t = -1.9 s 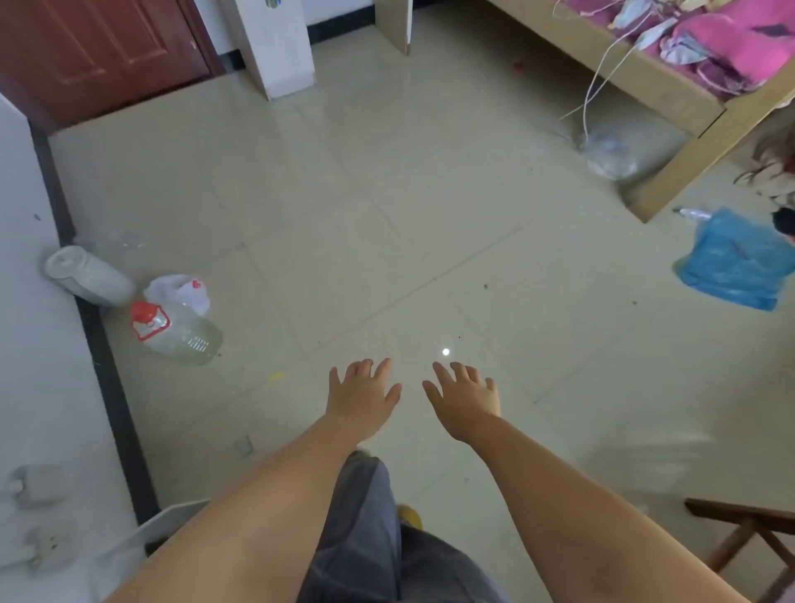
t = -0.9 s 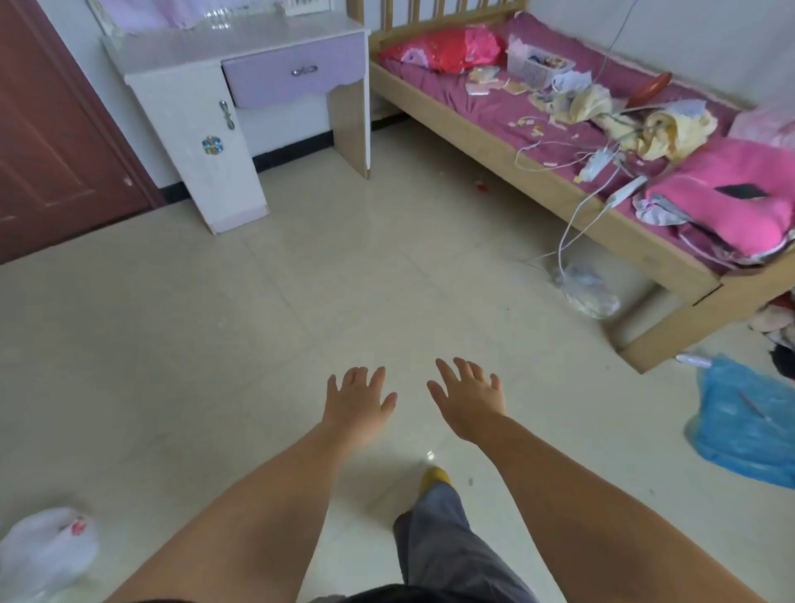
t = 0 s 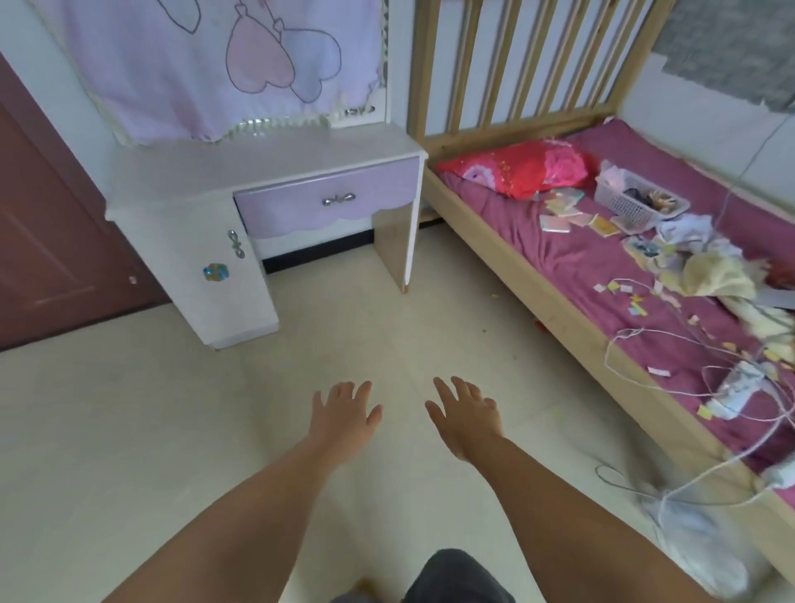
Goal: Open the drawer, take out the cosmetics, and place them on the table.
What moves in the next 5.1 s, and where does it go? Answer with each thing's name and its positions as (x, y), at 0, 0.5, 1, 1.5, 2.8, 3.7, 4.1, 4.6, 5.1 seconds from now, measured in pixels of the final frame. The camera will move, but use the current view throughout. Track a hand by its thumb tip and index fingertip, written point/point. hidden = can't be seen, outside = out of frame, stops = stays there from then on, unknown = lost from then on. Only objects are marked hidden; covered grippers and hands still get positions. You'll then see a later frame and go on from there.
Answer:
purple-fronted drawer: (329, 199) (329, 199) (329, 199) (337, 201) (346, 226) (355, 188) stops
pale pink stick with black ends: hidden hidden hidden hidden (393, 211) (394, 205) (394, 202) (368, 140) (369, 139)
pale pink stick with black ends: hidden hidden hidden hidden (400, 213) (400, 213) (400, 197) (375, 142) (375, 138)
left hand: (376, 402)/(365, 377) (380, 248)/(369, 245) (332, 201)/(331, 210) (331, 202)/(334, 204) (353, 240)/(354, 242) (392, 208)/(391, 207) (393, 195)/(393, 194) (363, 132)/(364, 133) (364, 127)/(362, 128)
right hand: (430, 400)/(437, 373) (422, 237)/(422, 229) (370, 195)/(373, 204) (354, 199)/(349, 203) (371, 242)/(368, 247) (405, 205)/(399, 204) (398, 193)/(395, 192) (370, 131)/(370, 136) (376, 125)/(373, 127)

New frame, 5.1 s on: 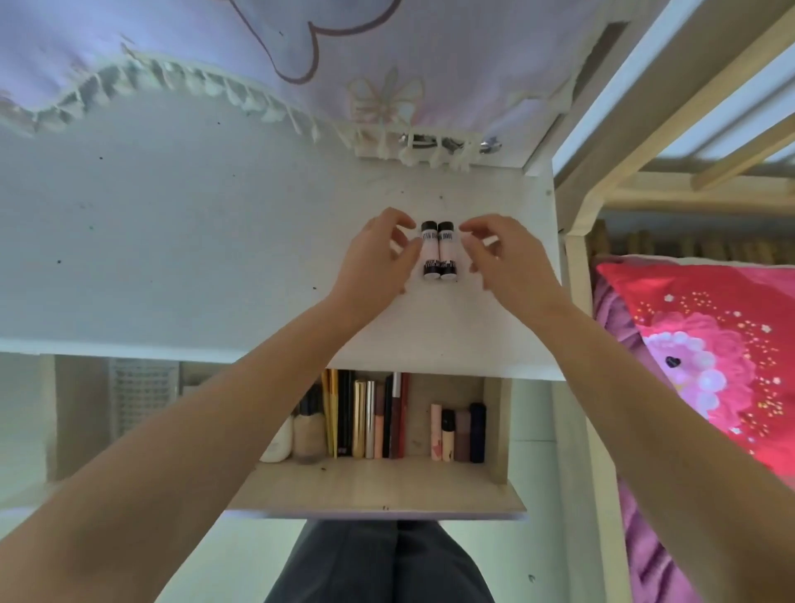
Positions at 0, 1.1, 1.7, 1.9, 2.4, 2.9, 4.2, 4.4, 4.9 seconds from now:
red lip pencil: (404, 416) (411, 440) (417, 266) (418, 259) stops
slim pink lip balm: (436, 431) (442, 438) (471, 260) (464, 259) stops
maroon lettered tube with white tip: (395, 416) (395, 416) (395, 416) (395, 416) (395, 416) (407, 439) (408, 261) stops
small beige concealer with black cap: (448, 435) (448, 435) (448, 435) (448, 435) (446, 443) (443, 452) (481, 261) stops
black eyeliner pen: (386, 416) (386, 416) (386, 416) (386, 416) (386, 416) (386, 416) (386, 416) (386, 416) (403, 443)
left hand: (420, 235)/(418, 226) (419, 407)/(422, 389) (417, 207)/(414, 203) (413, 215)/(411, 204) (394, 399)/(394, 361) (416, 423)/(418, 402) (397, 413)/(402, 388) (390, 398)/(393, 359) (401, 416)/(408, 411)
right hand: (465, 233)/(456, 227) (443, 417)/(442, 414) (472, 220)/(470, 222) (478, 222)/(474, 217) (449, 433)/(444, 398) (435, 442)/(434, 430) (459, 427)/(449, 410) (465, 440)/(457, 409) (450, 434)/(444, 422)

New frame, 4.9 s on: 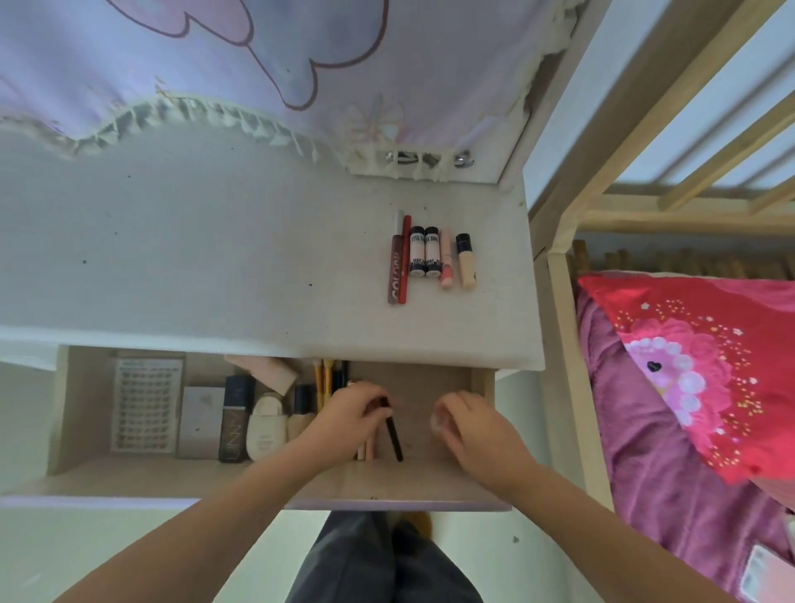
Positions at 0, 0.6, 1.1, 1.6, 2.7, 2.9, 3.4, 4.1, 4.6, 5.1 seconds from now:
black eyeliner pen: (391, 431) (376, 261) (383, 255) stops
mauve lip gloss: (439, 423) (486, 259) (474, 260) stops
peach makeup stick: (370, 448) (370, 448) (370, 448) (372, 437) (375, 273) (377, 262) stops
navy lipstick: (463, 425) (463, 425) (463, 425) hidden (494, 261) stops
gold mascara tube: (351, 391) (351, 391) (351, 391) (351, 391) (351, 391) (351, 391) (347, 440) (290, 282) (351, 248) (335, 239)
silver makeup pen: (360, 400) (360, 400) (360, 400) (360, 400) (360, 400) (360, 400) (362, 417) (361, 288) (371, 254) (375, 248)
left hand: (389, 404)/(396, 401) (378, 210)/(377, 203) (368, 403)/(380, 403) (369, 412)/(367, 388) (381, 223)/(373, 216) (342, 306)/(348, 296) (346, 397)/(351, 373) (295, 234)/(305, 216) (350, 209)/(353, 202) (317, 395)/(324, 381)
right hand: (435, 419)/(430, 409) (490, 227)/(480, 228) (457, 409)/(446, 415) (460, 428)/(453, 405) (503, 228)/(498, 218) (464, 314)/(452, 301) (370, 398)/(365, 377) (354, 234)/(359, 233) (377, 198)/(380, 199) (351, 391)/(349, 365)

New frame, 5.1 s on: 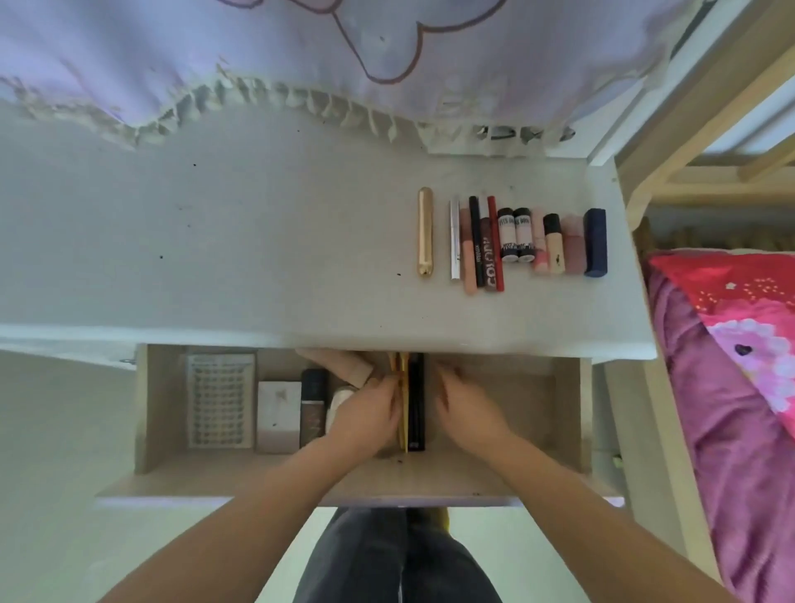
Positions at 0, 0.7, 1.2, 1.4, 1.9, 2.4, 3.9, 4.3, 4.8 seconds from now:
long black eyebrow pencil: (421, 402) (428, 378) (498, 428) (520, 446) (410, 232) (402, 241) stops
slim black makeup pencil: hidden hidden hidden (398, 394) (375, 232) (397, 243) stops
slim black makeup pencil: hidden hidden hidden (418, 409) (418, 409) (418, 409) (429, 312) (397, 241) (399, 241)
yellow brush with fluffy golden bristles: hidden hidden hidden hidden hidden hidden (373, 310) (374, 243) (383, 231)
left hand: (400, 391)/(402, 377) (408, 384)/(406, 350) (434, 392)/(431, 379) (402, 350)/(405, 337) (383, 181)/(377, 183) (390, 353)/(395, 358) (380, 291)/(374, 304) (375, 215)/(357, 232) (396, 403)/(396, 408)
right hand: (433, 387)/(427, 360) (432, 389)/(444, 386) (489, 424)/(495, 429) (508, 439)/(519, 448) (404, 244)/(401, 241) (417, 366)/(418, 377) (420, 299)/(431, 303) (396, 223)/(401, 233) (427, 406)/(436, 423)

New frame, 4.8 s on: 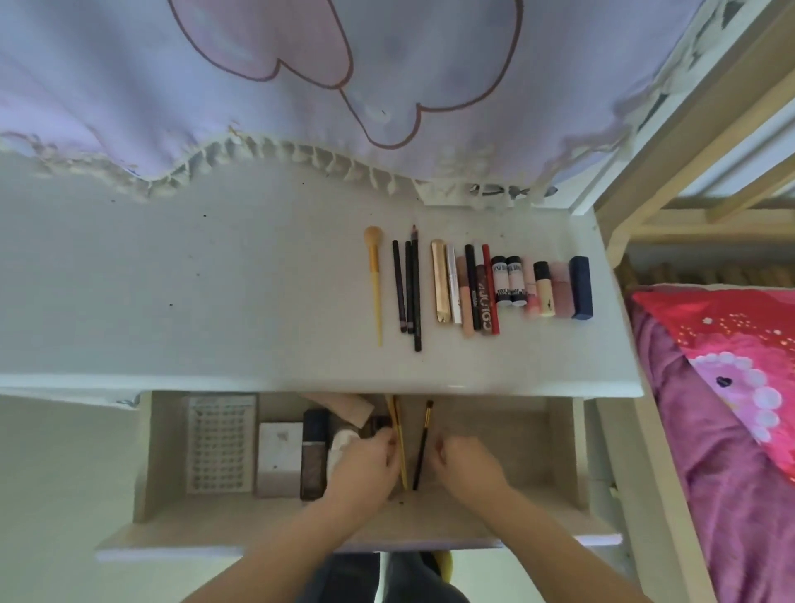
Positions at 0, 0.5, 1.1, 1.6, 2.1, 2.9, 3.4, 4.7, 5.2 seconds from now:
yellow brush with dark tip: (397, 439) (371, 375) (325, 266) (357, 282) stops
small black brush with gold ferrule: (422, 445) (434, 448) (366, 290) (373, 286) (375, 277) stops
thin yellow brush: hidden (404, 458) (404, 458) (404, 458) (405, 444) (354, 347) (343, 289) (348, 283) (348, 283)
wide peach cosmetic tube: (340, 408) (340, 408) (340, 408) (340, 408) (349, 409) (255, 294) (362, 207) (332, 207) (332, 207)
white oval bottle: (340, 450) (340, 450) (340, 450) (340, 450) (340, 450) (340, 450) hidden (345, 481) (262, 177)
beige foundation bottle with black cap: (381, 425) (381, 425) (381, 425) (381, 425) (381, 425) (381, 425) hidden (384, 472) (319, 176)
left hand: (398, 442)/(398, 447) (396, 411)/(389, 403) (323, 236)/(314, 246) (341, 243)/(330, 258) (330, 420)/(351, 383) (273, 300)/(265, 278) (369, 218)/(362, 189) (342, 477)/(348, 460) (258, 180)/(257, 160)
right hand: (428, 444)/(438, 462) (439, 431)/(439, 431) (361, 267)/(373, 271) (362, 251)/(373, 241) (402, 430)/(409, 435) (342, 327)/(350, 330) (346, 269)/(350, 279) (374, 465)/(367, 441) (303, 151)/(302, 128)

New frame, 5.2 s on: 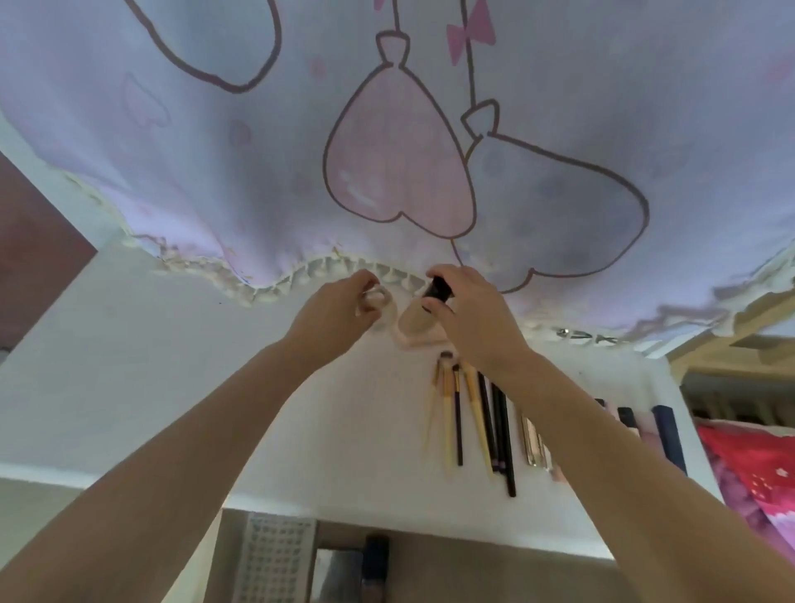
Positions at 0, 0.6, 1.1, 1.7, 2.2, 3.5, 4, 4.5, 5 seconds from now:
white oval bottle: (376, 306) (379, 278) stops
beige foundation bottle with black cap: (425, 308) (411, 278) stops
dark rectangular foundation bottle: (374, 569) (374, 569) (372, 593) outside (400, 307) (375, 300) stops
silver rectangular compact: (337, 576) (337, 576) (337, 576) outside (365, 410) (385, 397) stops
false eyelash tray: (275, 559) (275, 559) (275, 559) (275, 559) (275, 559) (276, 568) outside (287, 343) (303, 329)
left hand: (376, 311)/(375, 292) (374, 290)/(372, 254) (329, 561)/(345, 509) (314, 600)/(315, 595) (343, 409)/(344, 416) (282, 559)/(264, 509) (238, 599)/(252, 568) (257, 344)/(271, 331) (276, 342)/(278, 304)
right hand: (426, 295)/(424, 273) (408, 271)/(413, 236) (375, 544)/(380, 500) outside/(370, 577) (397, 301)/(399, 270) (301, 558)/(297, 555) (307, 582)/(298, 590) (324, 359)/(318, 349) (328, 345)/(329, 335)

